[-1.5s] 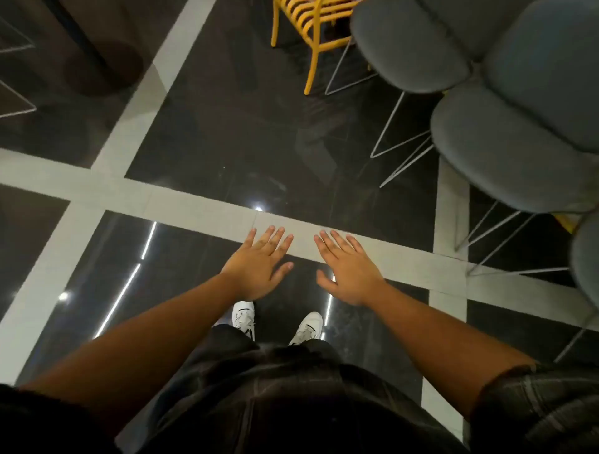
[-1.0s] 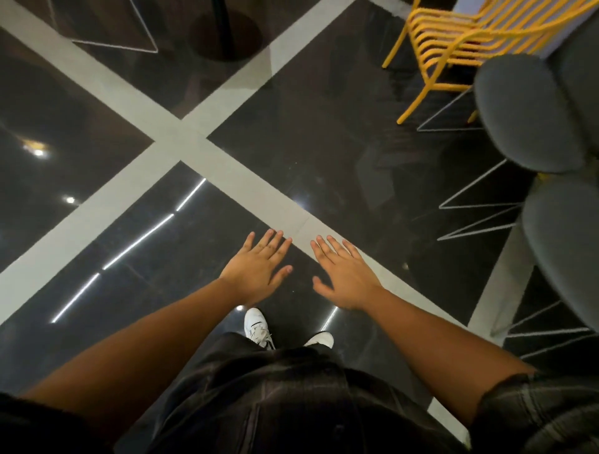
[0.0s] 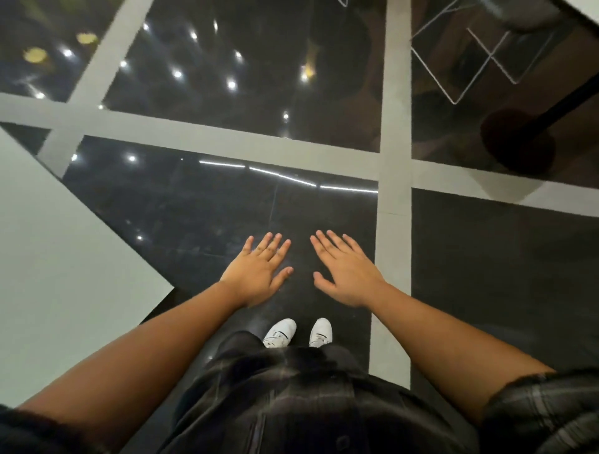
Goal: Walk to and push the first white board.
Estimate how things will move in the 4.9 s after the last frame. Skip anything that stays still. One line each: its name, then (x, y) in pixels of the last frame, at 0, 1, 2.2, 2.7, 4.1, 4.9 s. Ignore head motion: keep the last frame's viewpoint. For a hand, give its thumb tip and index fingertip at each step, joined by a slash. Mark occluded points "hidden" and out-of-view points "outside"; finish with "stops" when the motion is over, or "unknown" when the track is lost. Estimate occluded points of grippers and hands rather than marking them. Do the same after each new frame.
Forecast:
white square table with purple sticker: (47, 271) (47, 271) (47, 271) (47, 271) outside outside
left hand: (290, 268)/(288, 237) (224, 211)/(209, 195) (132, 193)/(106, 206) (104, 193)/(76, 218) (101, 228)/(55, 246) (112, 250)/(72, 270)
right hand: (316, 271)/(314, 235) (247, 205)/(233, 180) (136, 168)/(102, 173) (103, 165)/(67, 176) (39, 172)/(0, 192) (67, 189)/(15, 209)

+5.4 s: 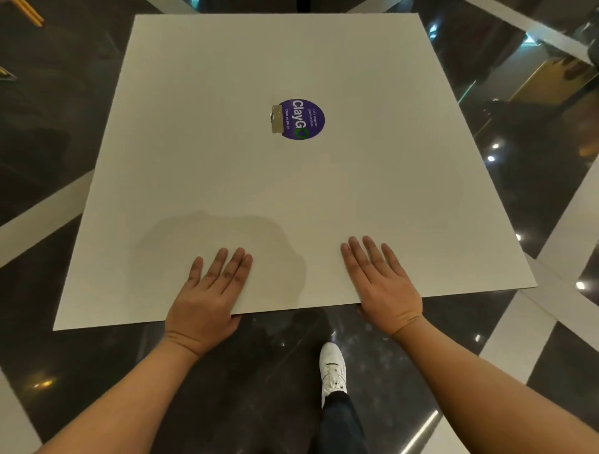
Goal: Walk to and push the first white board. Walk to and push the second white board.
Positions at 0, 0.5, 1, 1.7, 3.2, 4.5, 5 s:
white square table with purple sticker: (299, 122) (298, 109) (299, 92) (299, 71) (299, 44) stops
left hand: (243, 302)/(240, 257) (235, 283)/(237, 232) (239, 248)/(242, 201) (239, 205)/(247, 162) (248, 184)/(252, 135) (145, 152)/(126, 109) (23, 144)/(17, 100)
right hand: (364, 291)/(353, 246) (356, 270)/(346, 225) (359, 233)/(345, 195) (353, 198)/(342, 157) (351, 168)/(342, 130) (206, 150)/(208, 107) (82, 146)/(98, 105)

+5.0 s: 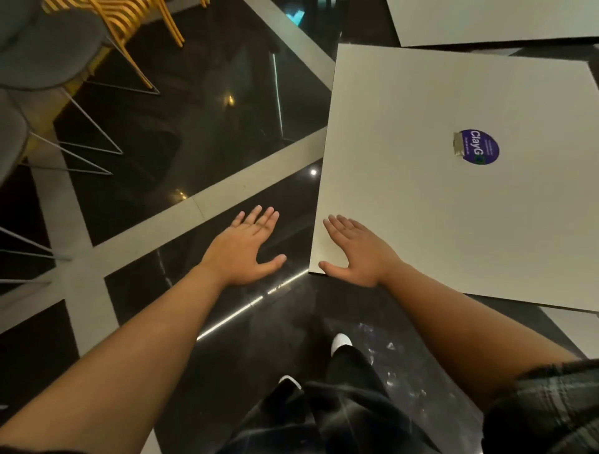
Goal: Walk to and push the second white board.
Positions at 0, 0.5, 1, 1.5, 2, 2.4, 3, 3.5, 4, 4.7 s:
left hand: (283, 254)/(275, 210) (267, 162)/(264, 128) (263, 112)/(270, 88) (256, 62)/(267, 43) (288, 11)/outside outside outside outside outside outside
right hand: (321, 259)/(327, 216) (293, 176)/(305, 147) (280, 123)/(299, 102) (273, 78)/(295, 64) (303, 28)/(320, 20) (312, 9)/(329, 6) outside outside outside outside

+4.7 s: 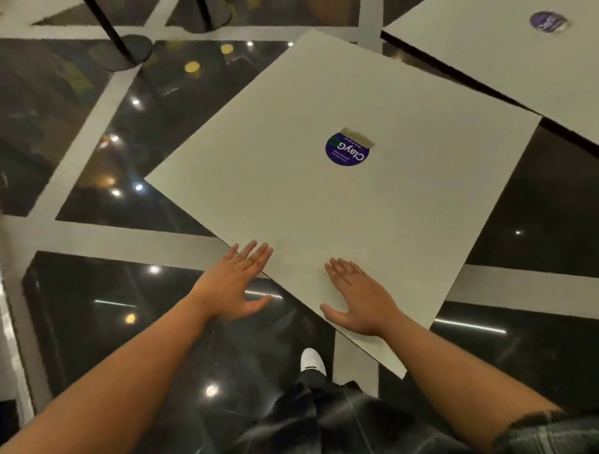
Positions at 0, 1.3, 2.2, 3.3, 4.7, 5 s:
white square table with purple sticker: (348, 149) (349, 150) (350, 143) (361, 130) stops
left hand: (272, 295)/(271, 245) (206, 230)/(231, 196) (204, 202)/(229, 181) (212, 179)/(240, 156) stops
right hand: (323, 302)/(328, 260) (280, 283)/(304, 248) (272, 267)/(297, 237) (272, 244)/(299, 213) (267, 243)/(298, 214) (262, 242)/(296, 211)

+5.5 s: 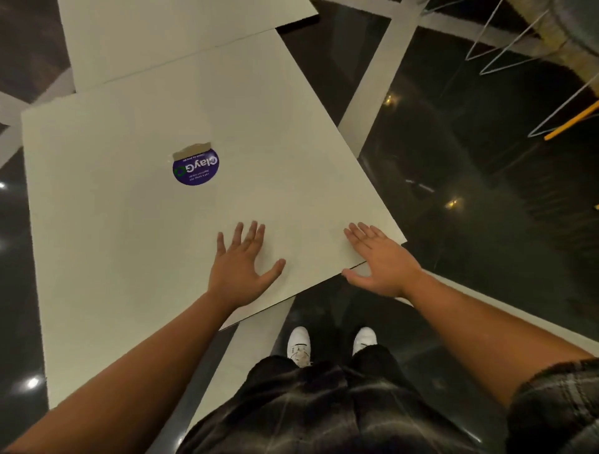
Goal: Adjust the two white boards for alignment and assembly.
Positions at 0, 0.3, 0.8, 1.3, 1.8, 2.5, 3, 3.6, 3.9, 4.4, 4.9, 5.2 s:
white square table with purple sticker: (195, 167) (195, 167) (195, 167) (195, 167) (195, 167) (195, 167) (195, 167) (197, 167) (198, 166) (210, 163) (242, 148) (252, 144)
left hand: (281, 259)/(261, 223) (365, 222)/(351, 190) (452, 177)/(433, 151) (408, 122)/(383, 108) (386, 90)/(351, 86) (355, 93)/(333, 115) (341, 137)/(336, 153) (329, 152)/(319, 157) (326, 149)/(320, 161) (339, 150)/(333, 162) (370, 130)/(361, 145) (378, 125)/(369, 142)
right hand: (343, 268)/(346, 225) (419, 235)/(421, 196) (500, 186)/(492, 151) (454, 118)/(440, 88) (435, 60)/(410, 39) (379, 43)/(348, 35) (324, 47)/(307, 50) (276, 57)/(270, 72) (279, 60)/(272, 72) (292, 59)/(285, 71) (314, 50)/(308, 64) (321, 48)/(316, 63)

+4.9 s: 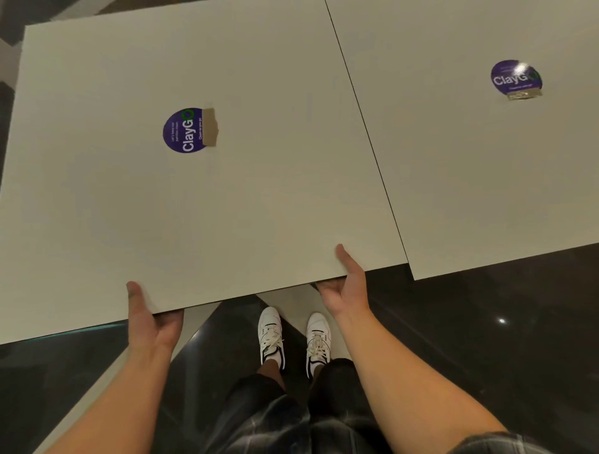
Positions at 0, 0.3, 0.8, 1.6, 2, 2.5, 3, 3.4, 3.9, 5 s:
white square table with purple sticker: (516, 81) (516, 81) (516, 81) (526, 80) (544, 74) (550, 76) (556, 77) (546, 79) (548, 76) (566, 70)
white square table with purple sticker: (189, 131) (190, 141) (191, 142) (198, 137) (205, 141) stops
left hand: (135, 278)/(151, 273) (137, 293)/(151, 287) (136, 296)/(149, 289) (305, 271)/(307, 276) (465, 293)/(414, 234) (437, 275)/(399, 228) (438, 274)/(403, 229) (452, 265)/(450, 217) (445, 263)/(445, 212) (330, 288)/(302, 311)
right hand: (328, 250)/(325, 245) (332, 263)/(329, 258) (350, 268)/(339, 268) (573, 228)/(549, 237) (570, 271)/(583, 228) (544, 253)/(549, 198) (546, 246)/(548, 198) (584, 239)/(596, 192) (576, 234)/(591, 189) (588, 244)/(586, 266)

